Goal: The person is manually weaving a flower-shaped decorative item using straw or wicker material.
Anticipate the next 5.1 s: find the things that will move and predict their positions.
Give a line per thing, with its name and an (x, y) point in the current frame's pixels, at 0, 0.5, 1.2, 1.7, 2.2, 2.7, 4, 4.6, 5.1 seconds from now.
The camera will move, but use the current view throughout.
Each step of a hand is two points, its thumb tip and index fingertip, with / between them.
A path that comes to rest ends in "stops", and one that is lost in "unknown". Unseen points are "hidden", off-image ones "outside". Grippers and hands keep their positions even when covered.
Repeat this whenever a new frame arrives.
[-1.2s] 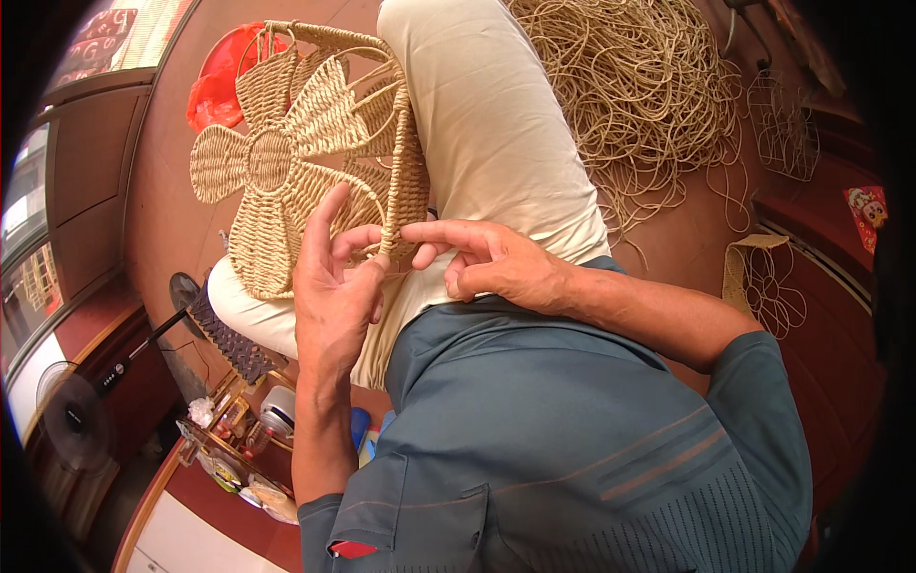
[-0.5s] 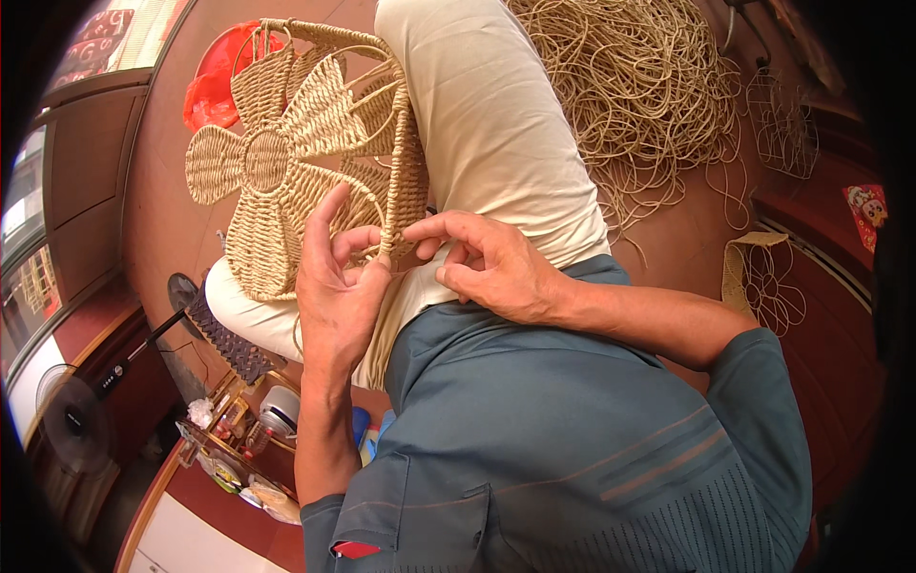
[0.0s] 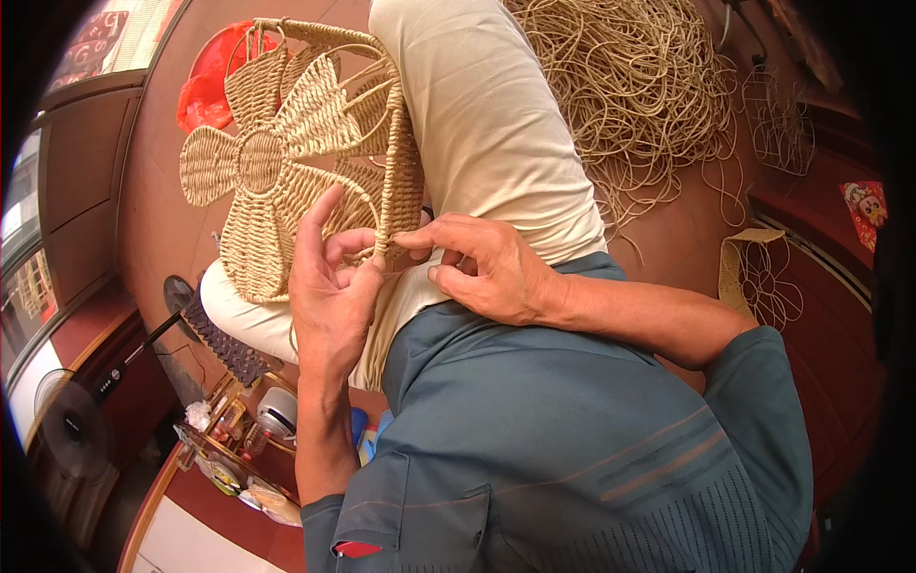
flower-shaped woven straw basket: (299, 158) (299, 159) (302, 159) (294, 160) (288, 171) (281, 183) stops
straw weaving strand: (385, 241) (385, 243) (389, 238) (389, 240) (416, 231) (402, 236) (387, 242) (366, 241) (370, 231)
left hand: (376, 262)/(336, 193) (374, 259)/(334, 194) (377, 258)/(341, 193) (379, 261)/(344, 192) (388, 267)/(345, 187) (389, 262)/(342, 194) (367, 266)/(343, 232) (356, 259)/(356, 239) (360, 249)/(359, 238)
right hand: (444, 270)/(399, 235) (448, 279)/(399, 242) (435, 266)/(407, 240) (411, 242)/(410, 228) (460, 230)/(459, 219) (426, 232)/(425, 226) (411, 257)/(399, 245) (392, 240)/(383, 229) (397, 228)/(394, 224)

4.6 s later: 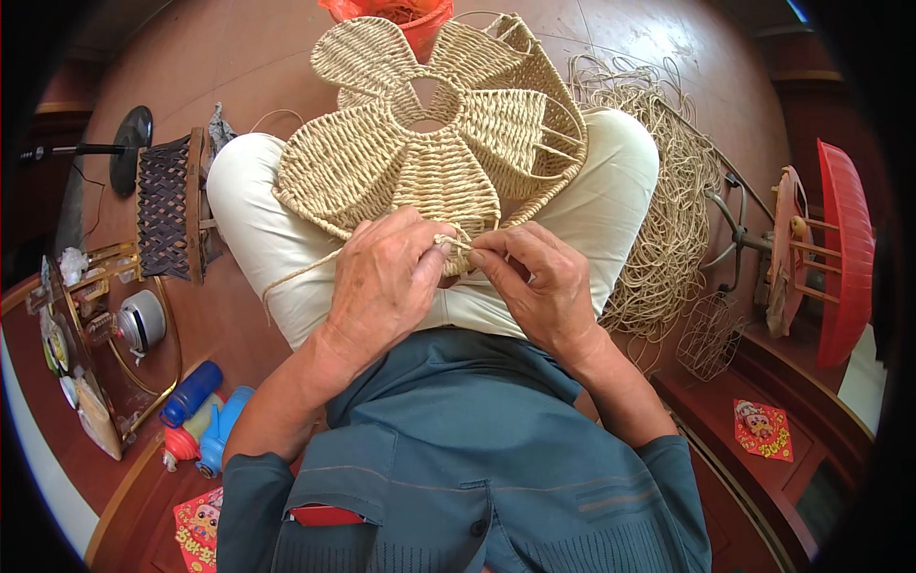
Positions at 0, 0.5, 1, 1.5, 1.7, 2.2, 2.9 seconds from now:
straw weaving strand: (458, 244) (467, 238) (475, 247) (468, 251) (463, 243) (475, 232) (483, 233)
left hand: (438, 250)/(446, 234) (447, 245)/(445, 235) (464, 243)/(460, 236) (441, 256)/(459, 233) (433, 246)/(452, 190) (454, 265)/(471, 187) (453, 272)/(486, 228)
right hand: (481, 258)/(484, 246) (494, 254)/(498, 250) (496, 271)/(489, 258) (495, 266)/(492, 258) (483, 256)/(487, 251) (481, 254)/(490, 251) (483, 265)/(493, 260)

